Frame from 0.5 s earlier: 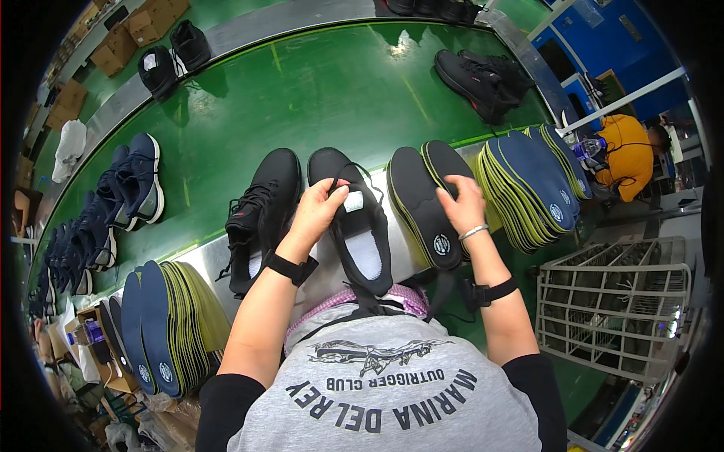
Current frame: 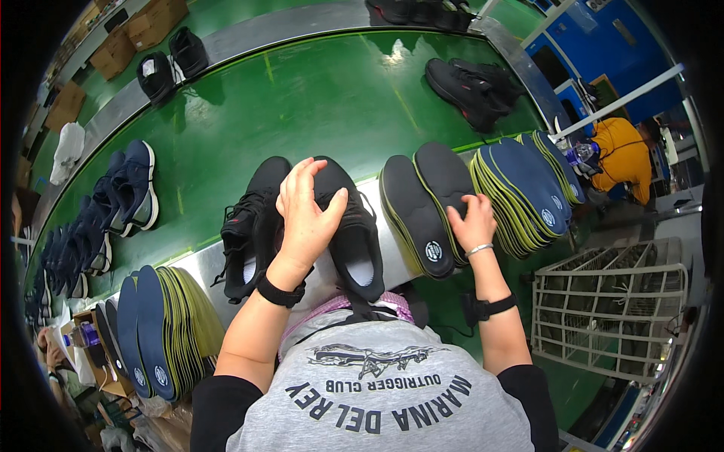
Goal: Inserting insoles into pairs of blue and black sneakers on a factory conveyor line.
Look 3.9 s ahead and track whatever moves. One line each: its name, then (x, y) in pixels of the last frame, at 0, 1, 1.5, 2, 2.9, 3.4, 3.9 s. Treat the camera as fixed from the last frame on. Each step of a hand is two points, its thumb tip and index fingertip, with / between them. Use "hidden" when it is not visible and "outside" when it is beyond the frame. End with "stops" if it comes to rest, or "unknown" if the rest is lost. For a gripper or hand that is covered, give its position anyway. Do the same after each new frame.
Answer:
black insole with yellow-green underside: (448, 184) (404, 204) (405, 204) (399, 207) (408, 226) (388, 280) (390, 260)
left hand: (343, 198)/(323, 167) (358, 198)/(372, 181) (356, 192)/(373, 185) (353, 188)/(373, 187) (377, 226)/(360, 170) (365, 220)/(359, 209) (360, 216)/(354, 207)
right hand: (450, 212)/(467, 200) (405, 272)/(426, 244) (405, 274)/(427, 246) unknown

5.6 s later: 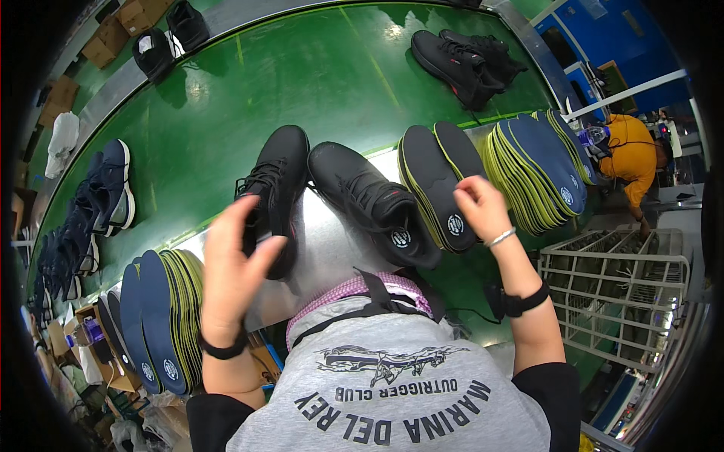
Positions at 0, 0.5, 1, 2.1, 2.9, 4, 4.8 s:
black sneaker: (275, 194) (285, 210) (283, 211) (292, 205) (297, 208) (297, 209) (286, 211)
black insole with yellow-green underside: (432, 183) (432, 183) (424, 177) (305, 291) (310, 254) (314, 223) (290, 244)
left hand: (282, 244)/(252, 196) (278, 256)/(252, 222) (287, 224)/(285, 184) (291, 171)/(292, 171) (300, 179)/(299, 178) (301, 184)/(300, 179) (301, 207)/(291, 187)
right hand: (451, 201)/(458, 191) (463, 195)/(477, 182) (426, 200)/(442, 181) (388, 274)/(403, 268) (350, 249)/(359, 245) (335, 237)/(334, 227) (339, 267)/(323, 240)

